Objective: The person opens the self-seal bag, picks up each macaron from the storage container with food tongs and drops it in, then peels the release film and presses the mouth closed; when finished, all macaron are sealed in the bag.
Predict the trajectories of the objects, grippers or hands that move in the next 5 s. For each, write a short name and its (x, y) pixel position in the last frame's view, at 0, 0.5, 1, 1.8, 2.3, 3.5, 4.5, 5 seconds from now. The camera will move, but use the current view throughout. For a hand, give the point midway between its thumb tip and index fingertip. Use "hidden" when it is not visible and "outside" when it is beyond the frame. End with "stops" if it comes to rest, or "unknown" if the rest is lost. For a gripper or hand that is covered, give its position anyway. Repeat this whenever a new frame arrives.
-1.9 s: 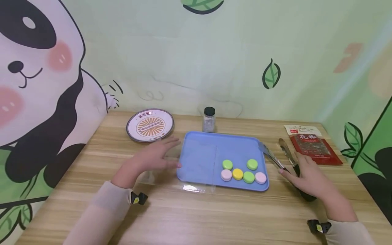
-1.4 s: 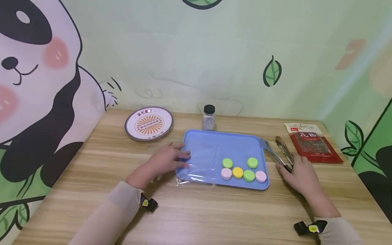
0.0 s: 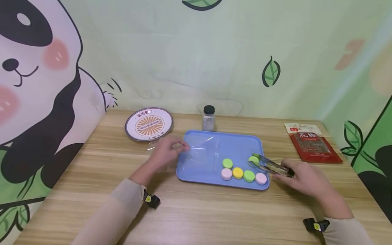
clear plastic self-seal bag: (187, 154) (189, 154) (188, 152) (184, 144) (180, 142) (195, 149) (201, 149) (200, 153)
metal food tongs with black handles: (281, 170) (261, 162) (211, 150) (206, 144) (200, 144) (252, 134) (257, 162) (271, 156)
green macaron: (254, 161) (233, 153) (213, 149) (181, 142) hidden (175, 157) hidden hidden
green macaron: (227, 163) (227, 163) (227, 163) (227, 163) (227, 163) (227, 163) (228, 159) (242, 142)
left hand: (187, 146) (190, 144) (192, 142) (183, 134) (183, 131) (185, 136) (187, 134) (195, 143)
right hand: (269, 170) (251, 162) (209, 152) (203, 150) (194, 148) (240, 139) (246, 160) (257, 154)

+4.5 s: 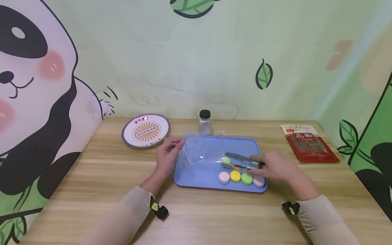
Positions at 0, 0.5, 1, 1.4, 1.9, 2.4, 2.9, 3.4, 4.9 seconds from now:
metal food tongs with black handles: (252, 164) (266, 157) (257, 157) (241, 161) (217, 157) (218, 157) (218, 156) (218, 157) (285, 177)
green macaron: (225, 162) (238, 144) (231, 142) (213, 152) (192, 153) (194, 150) (194, 150) (193, 148) (192, 156)
left hand: (183, 139) (191, 147) stops
right hand: (243, 162) (254, 156) (247, 156) (232, 159) (210, 156) (211, 154) (211, 154) (211, 155) (271, 172)

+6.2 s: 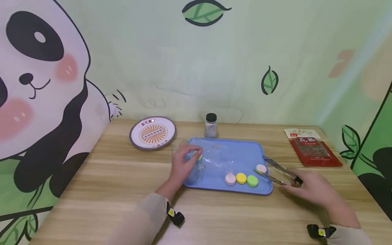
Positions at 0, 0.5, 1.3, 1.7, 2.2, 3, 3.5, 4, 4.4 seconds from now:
metal food tongs with black handles: (288, 177) (288, 172) (275, 159) (269, 149) (267, 150) (253, 154) (266, 158) (231, 160) (225, 157)
pink macaron: (261, 169) (261, 155) (253, 140) (247, 133) (243, 151) (235, 148) (236, 153) (205, 158) (200, 163)
right hand: (273, 177) (273, 171) (262, 157) (256, 148) (253, 149) (244, 156) (254, 159) (223, 163) (218, 157)

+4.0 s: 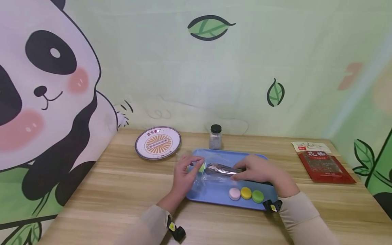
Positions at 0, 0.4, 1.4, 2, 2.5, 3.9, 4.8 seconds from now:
metal food tongs with black handles: (236, 172) (229, 168) (246, 162) (255, 164) (264, 191) (265, 185) (264, 176)
pink macaron: (235, 193) (235, 193) (235, 193) (235, 193) (235, 193) (240, 180) (239, 165)
yellow macaron: (246, 193) (246, 193) (246, 193) (246, 193) (246, 193) (260, 185) (262, 185)
right hand: (227, 175) (222, 168) (238, 161) (246, 165) (255, 189) (257, 185) (255, 176)

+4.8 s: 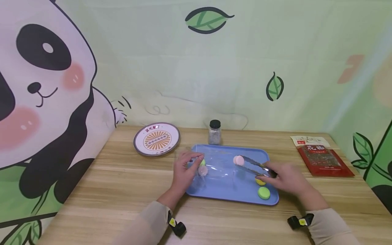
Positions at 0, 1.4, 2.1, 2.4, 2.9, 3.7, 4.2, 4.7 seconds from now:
metal food tongs with black handles: (263, 171) (234, 169) (234, 169) (237, 169) (281, 174) (290, 183) (289, 178) (286, 179)
pink macaron: (239, 161) (210, 162) (213, 165) stops
yellow macaron: (260, 181) (260, 181) (260, 181) (260, 181) (260, 181) (263, 173) (261, 164) (258, 165)
right hand: (254, 172) (228, 169) (228, 169) (229, 166) (265, 168) (273, 177) (274, 173) (271, 174)

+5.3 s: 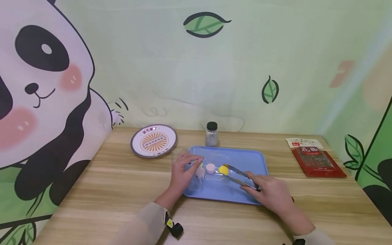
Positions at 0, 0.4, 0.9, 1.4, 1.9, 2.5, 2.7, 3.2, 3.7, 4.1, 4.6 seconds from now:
metal food tongs with black handles: (250, 182) (240, 181) (238, 182) (239, 183) (252, 180) (283, 191) (284, 193) (286, 191) (285, 187) (283, 185) (275, 190)
green macaron: (259, 193) (259, 193) (259, 193) (259, 193) (259, 193) (259, 193) (259, 193) (258, 181) (257, 175) (256, 172) (248, 178)
yellow macaron: (224, 170) (215, 172) (212, 179) stops
right hand: (237, 177) (228, 177) (227, 179) (227, 178) (240, 177) (266, 187) (266, 188) (271, 189) (270, 186) (268, 185) (261, 188)

